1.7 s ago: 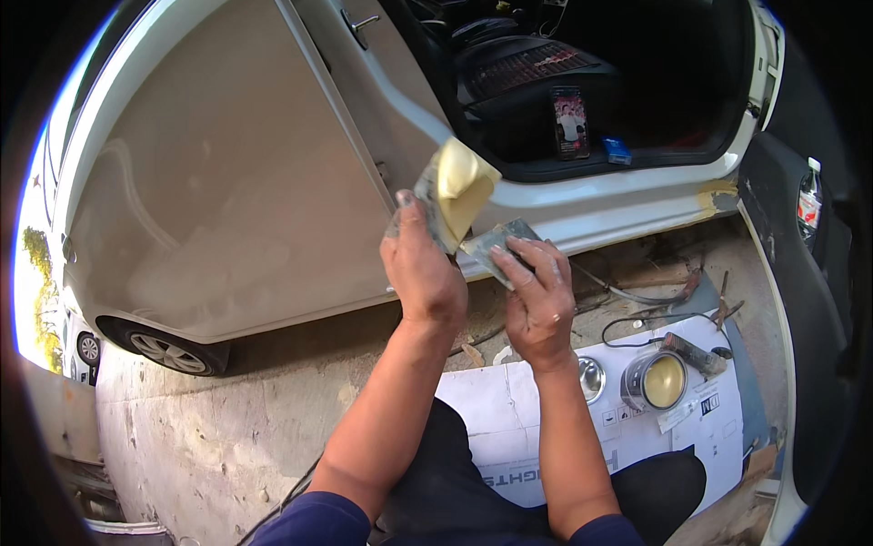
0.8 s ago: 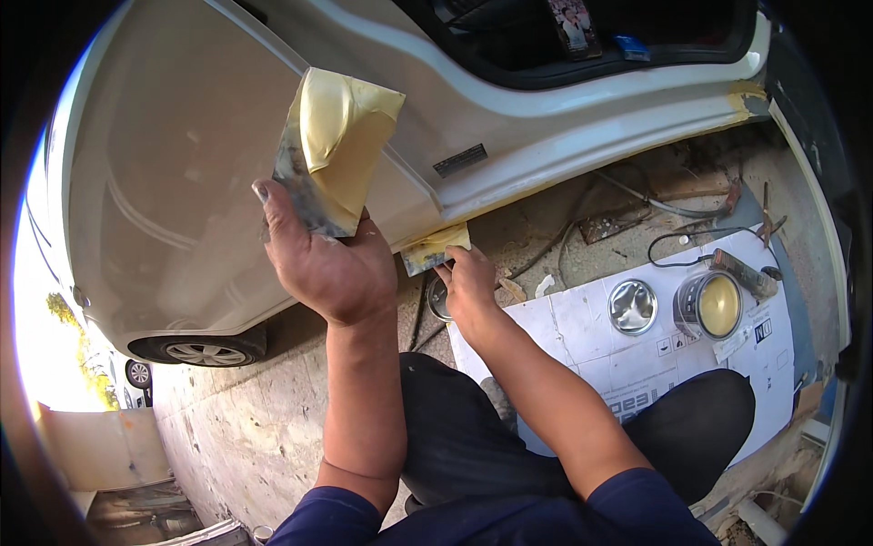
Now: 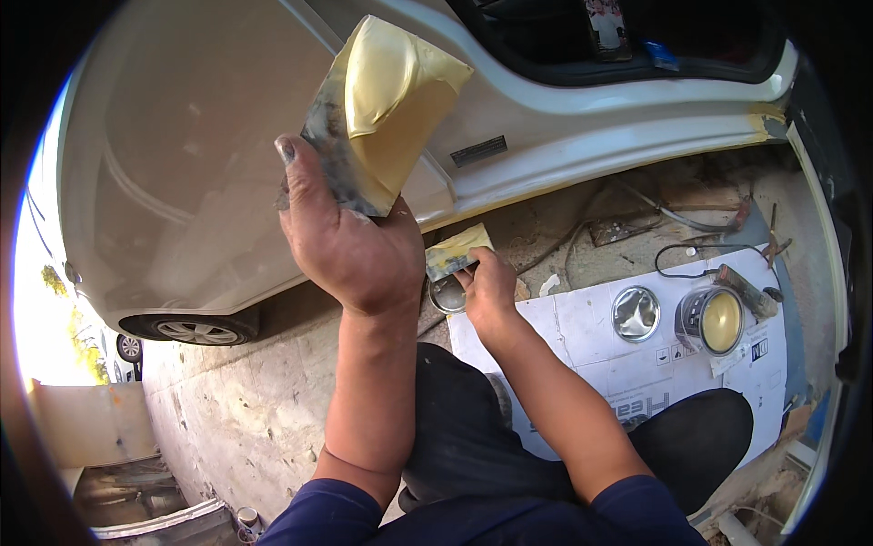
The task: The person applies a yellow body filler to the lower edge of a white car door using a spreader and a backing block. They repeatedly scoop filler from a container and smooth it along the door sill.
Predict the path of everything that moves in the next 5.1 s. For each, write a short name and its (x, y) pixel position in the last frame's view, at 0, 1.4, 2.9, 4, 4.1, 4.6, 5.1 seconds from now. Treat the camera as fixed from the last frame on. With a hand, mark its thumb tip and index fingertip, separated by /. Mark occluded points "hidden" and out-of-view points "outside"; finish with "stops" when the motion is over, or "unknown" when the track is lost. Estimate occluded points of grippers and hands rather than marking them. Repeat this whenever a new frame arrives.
wide metal putty blade loaded with yellow filler: (382, 117) (354, 124) (505, 115) (535, 131) (527, 132) (564, 141) (598, 130)
small metal filler spreader: (458, 253) (437, 278) (642, 195) (617, 191) (622, 184) (621, 167) (675, 153)
left hand: (276, 154)/(313, 110) (257, 162)/(291, 115) (411, 101)/(460, 92) (518, 147)/(484, 95) (514, 140)/(478, 96) (522, 113)/(543, 111) (556, 110)/(575, 114)
right hand: (472, 247)/(469, 241) (447, 277)/(451, 276) (654, 198)/(650, 190) (624, 195)/(614, 201) (631, 186)/(623, 192) (617, 173)/(611, 183) (673, 185)/(681, 149)

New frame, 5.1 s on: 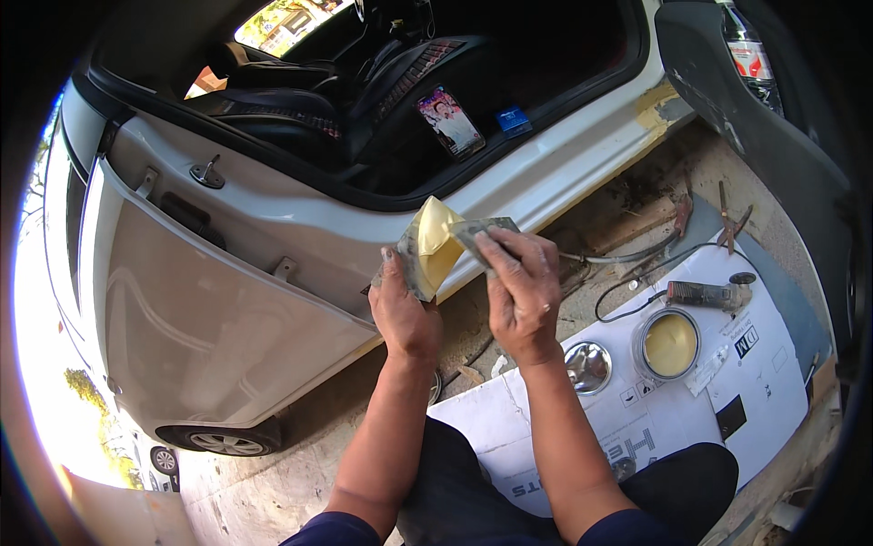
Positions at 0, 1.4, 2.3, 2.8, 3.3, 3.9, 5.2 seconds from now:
wide metal putty blade loaded with yellow filler: (430, 247) (391, 256) (398, 258) (428, 251) (417, 254) (410, 257) (417, 255)
small metal filler spreader: (483, 240) (548, 224) (566, 210) (581, 217) (563, 213) stops
left hand: (384, 253)/(411, 241) (351, 259)/(368, 243) (354, 261)/(372, 247) (388, 248)/(404, 234) (376, 254)/(389, 238) (365, 259)/(381, 244) (370, 255)/(390, 238)
right hand: (495, 266)/(482, 237) (549, 219)/(548, 231) (569, 201)/(566, 214) (592, 212)/(583, 215) (574, 213)/(566, 215) (577, 211)/(575, 206) (561, 216)/(566, 212)

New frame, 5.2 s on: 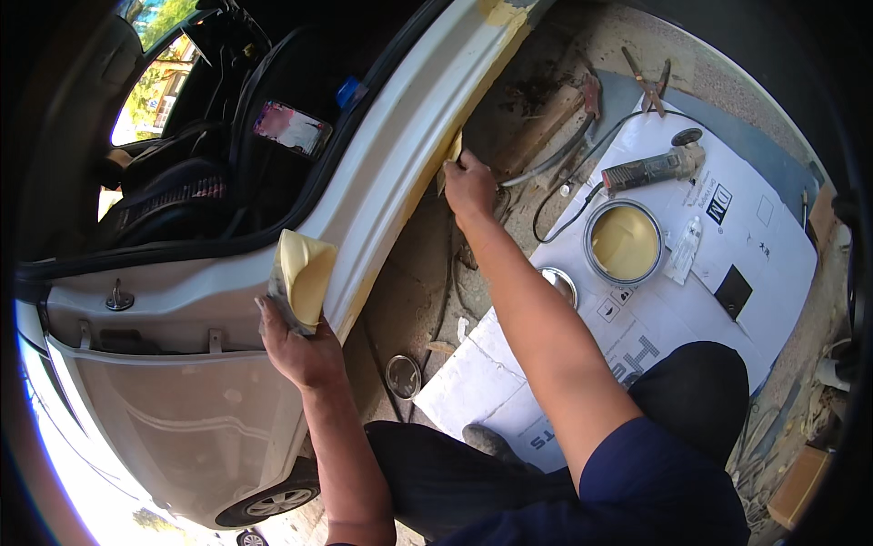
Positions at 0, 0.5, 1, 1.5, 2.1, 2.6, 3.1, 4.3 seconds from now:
wide metal putty blade loaded with yellow filler: (301, 280) (301, 284) (332, 244) (266, 193) (320, 73) (373, 49) (320, 94) (349, 83)
small metal filler spreader: (452, 158) (406, 223) (368, 183) (371, 210) (504, 155) (489, 141) (485, 131) (497, 118)
left hand: (258, 304)/(272, 278) (255, 308)/(271, 282) (284, 265)/(303, 247) (222, 228)/(251, 201) (248, 101)/(278, 86) (308, 67)/(338, 54) (267, 108)/(289, 93) (304, 91)/(310, 82)
right hand: (447, 160)/(452, 153) (394, 233)/(408, 204) (399, 199)/(373, 174) (405, 206)/(379, 195) (513, 142)/(510, 138) (490, 133)/(488, 136) (491, 122)/(486, 129) (503, 107)/(498, 117)

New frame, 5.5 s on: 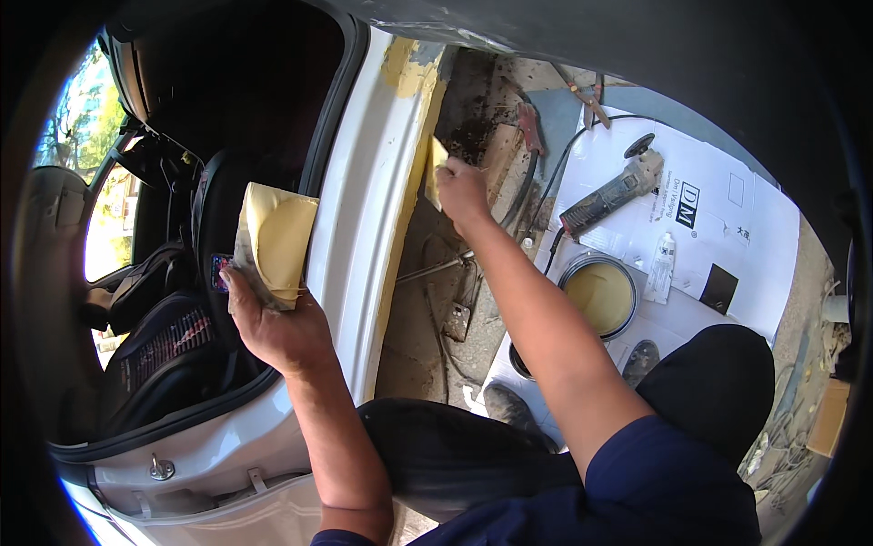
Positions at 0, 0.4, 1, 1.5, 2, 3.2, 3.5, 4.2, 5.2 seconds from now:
wide metal putty blade loaded with yellow filler: (274, 244) (281, 235) (268, 251) (264, 232) (273, 247) (336, 210) (321, 201) (298, 231) (304, 236)
small metal filler spreader: (436, 172) (430, 193) (405, 224) (404, 298) (424, 263) (373, 168) (343, 219) (462, 149) (431, 89)
left hand: (221, 284)/(236, 253) (230, 274)/(242, 247) (217, 290)/(231, 258) (217, 275)/(222, 247) (224, 283)/(235, 256) (291, 226)/(320, 211) (287, 225)/(319, 204) (257, 256)/(290, 235) (270, 255)/(290, 241)
right hand: (432, 172)/(434, 179) (441, 189)/(438, 191) (406, 235)/(412, 202) (419, 298)/(418, 280) (425, 242)/(421, 244) (399, 174)/(384, 160) (371, 235)/(338, 224) (469, 136)/(465, 135) (426, 83)/(431, 88)

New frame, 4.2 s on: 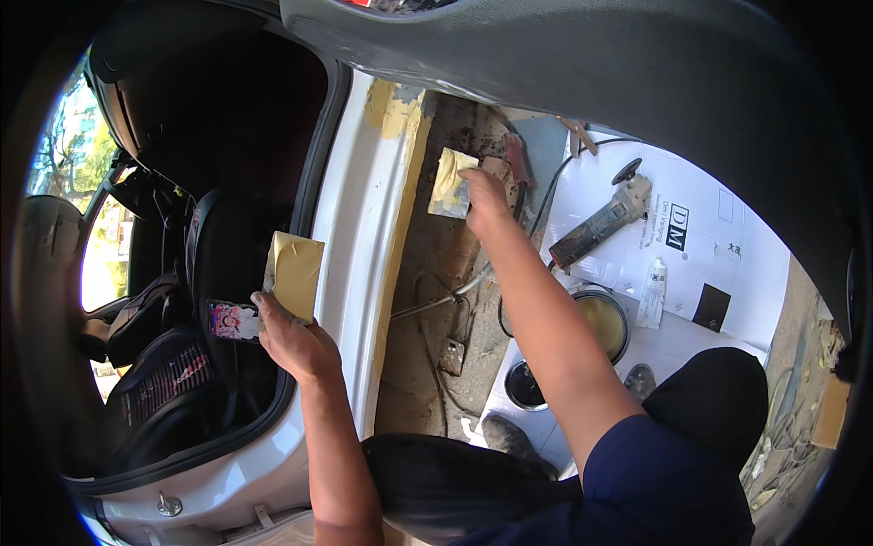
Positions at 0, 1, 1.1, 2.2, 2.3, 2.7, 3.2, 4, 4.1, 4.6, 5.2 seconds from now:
wide metal putty blade loaded with yellow filler: (292, 276) (298, 279) (300, 278) (301, 280) (297, 285) (296, 293) (297, 291) (309, 283) (306, 283) (306, 283) (321, 270)
small metal filler spreader: (453, 183) (421, 121) (422, 122) (466, 127) (460, 125) (441, 110) (421, 159) (454, 156) (455, 132) (427, 182) (439, 255)
left hand: (252, 302)/(284, 278) (265, 300)/(284, 284) (273, 296)/(285, 283) (258, 304)/(287, 285) (256, 310)/(284, 289) (255, 317)/(280, 298) (255, 315)/(283, 291) (262, 307)/(290, 283) (258, 310)/(287, 287) (261, 308)/(293, 290) (268, 286)/(304, 269)
right hand: (460, 169)/(456, 167) (415, 116)/(421, 120) (424, 114)/(429, 115) (468, 102)/(474, 99) (467, 100)/(472, 97) (440, 118)/(444, 98) (421, 178)/(425, 149) (461, 148)/(466, 141) (456, 126)/(457, 123) (428, 174)/(430, 166) (446, 240)/(439, 236)

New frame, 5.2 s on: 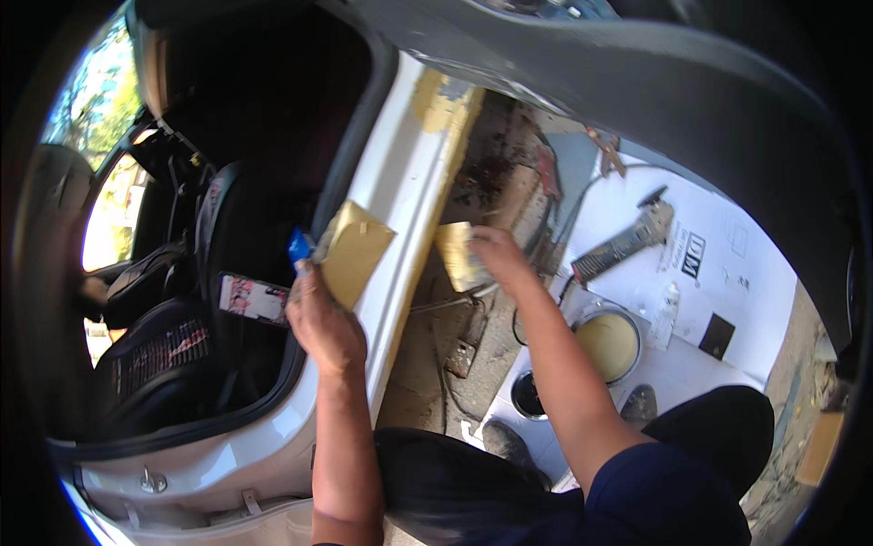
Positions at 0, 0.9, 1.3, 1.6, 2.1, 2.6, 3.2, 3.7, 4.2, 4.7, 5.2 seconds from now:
wide metal putty blade loaded with yellow filler: (352, 253) (316, 246) (321, 258) (319, 268) (322, 265) (324, 265) stops
small metal filler spreader: (462, 255) (394, 256) (493, 164) (484, 153) (474, 152) (475, 143) (477, 138) (478, 126) (488, 136) (474, 138) (456, 185)
left hand: (295, 262)/(333, 249) (277, 269)/(308, 251) (283, 276)/(310, 258) (280, 283)/(306, 264) (285, 283)/(307, 270) (289, 278)/(310, 266) (287, 280)/(313, 264) stops
right hand: (471, 241)/(465, 236) (424, 247)/(403, 238) (502, 157)/(499, 151) (490, 142)/(487, 141) (477, 139)/(469, 143) (481, 124)/(481, 126) (484, 119)/(490, 118) (493, 97)/(499, 94) (496, 133)/(495, 130) (469, 153)/(469, 139) (450, 199)/(449, 186)

